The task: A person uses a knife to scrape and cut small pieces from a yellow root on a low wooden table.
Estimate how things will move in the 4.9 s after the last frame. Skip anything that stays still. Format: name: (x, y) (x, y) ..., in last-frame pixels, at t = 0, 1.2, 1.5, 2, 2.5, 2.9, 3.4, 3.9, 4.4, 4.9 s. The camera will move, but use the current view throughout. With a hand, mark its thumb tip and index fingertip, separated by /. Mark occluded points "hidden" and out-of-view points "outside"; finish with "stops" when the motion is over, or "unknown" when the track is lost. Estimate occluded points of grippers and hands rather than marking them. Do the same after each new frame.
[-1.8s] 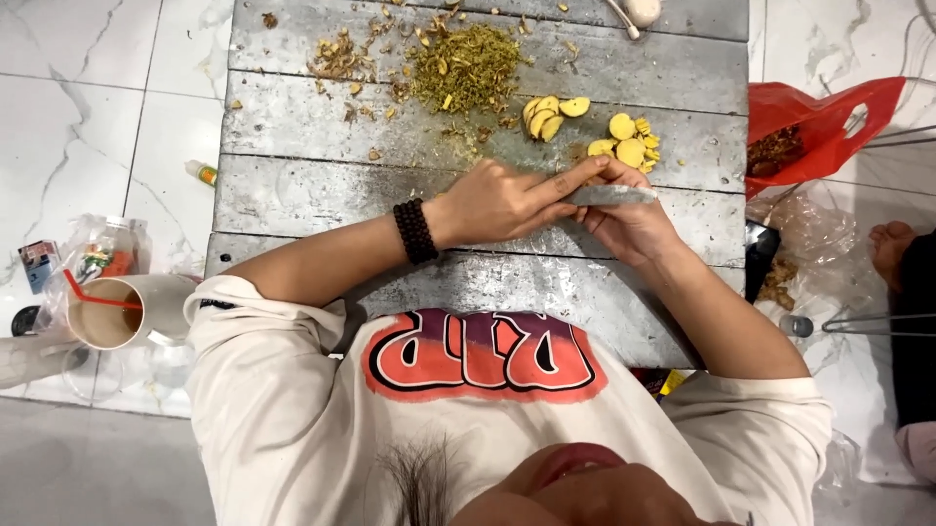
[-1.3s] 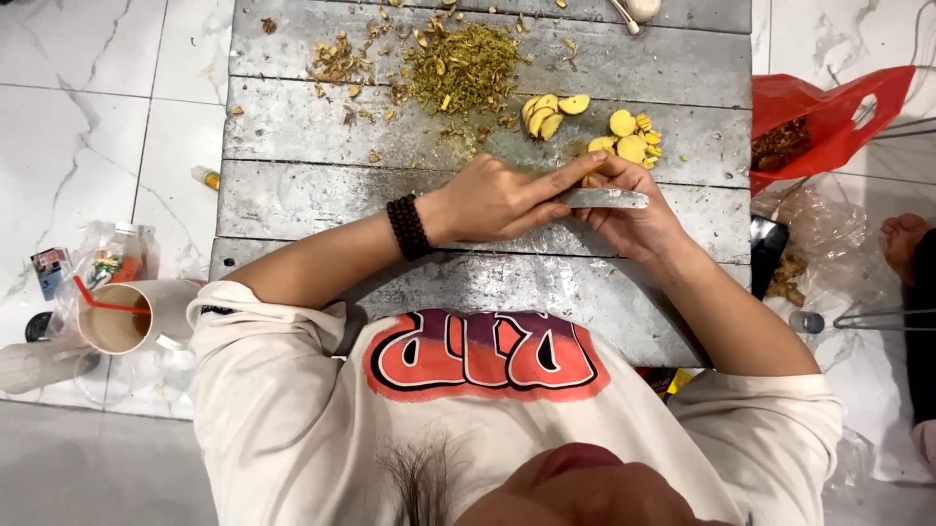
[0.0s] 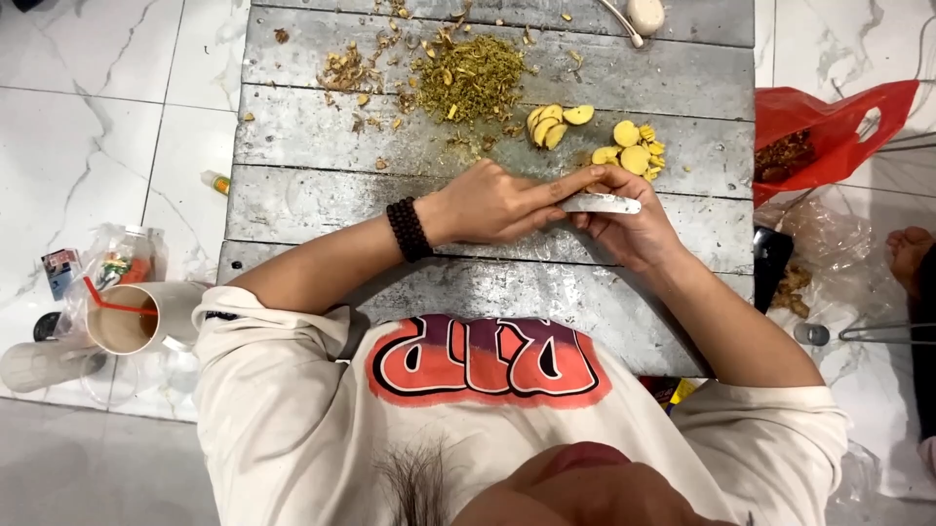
knife with yellow handle: (576, 203) (577, 221) (582, 208) (578, 204) (576, 208) (578, 211) (579, 217) (578, 200) (576, 205) (534, 149)
yellow root slice: (588, 191) (582, 218) (576, 215) (580, 205) (578, 212) (577, 223) (576, 221) (583, 196) (586, 193) (581, 209)
left hand: (560, 213)/(598, 175) (554, 224)/(593, 202) (558, 221)/(588, 202) (563, 212)/(603, 167) (559, 214)/(599, 171) (558, 216)/(592, 192) (555, 226)/(590, 197) (557, 211)/(592, 173) (552, 213)/(583, 183) (546, 167)/(576, 122)
right hand: (595, 197)/(594, 170) (590, 220)/(579, 205) (591, 215)/(574, 194) (592, 209)/(580, 191) (588, 215)/(583, 199) (586, 218)/(576, 205) (589, 219)/(575, 197) (598, 196)/(580, 181) (592, 207)/(583, 189) (580, 222)/(579, 208)

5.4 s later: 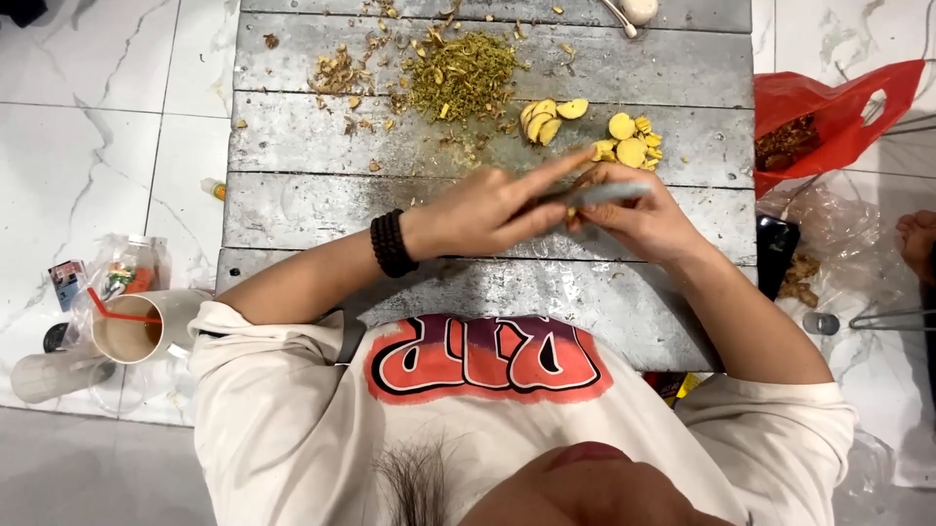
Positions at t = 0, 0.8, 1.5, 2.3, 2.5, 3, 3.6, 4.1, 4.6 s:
knife with yellow handle: (582, 196) (577, 228) (580, 225) (577, 212) (569, 174) (529, 133) (513, 84) (577, 195) (578, 211)
yellow root slice: (572, 212) (583, 208) (581, 212) (577, 224) (579, 205) (592, 176) (590, 170) (591, 177) (588, 193)
left hand: (562, 204)/(590, 149) (558, 235)/(595, 175) (558, 234)/(594, 197) (551, 220)/(592, 182) (544, 189)/(581, 158) (541, 146)/(542, 64) (504, 99)/(507, 55) (557, 208)/(590, 154) (556, 221)/(596, 176)
right hand: (584, 211)/(580, 202) (590, 211)/(576, 191) (582, 239)/(567, 195) (585, 219)/(574, 197) (590, 204)/(583, 184) (597, 184)/(586, 159) (600, 177)/(597, 151) (597, 197)/(600, 163) (598, 206)/(602, 172)

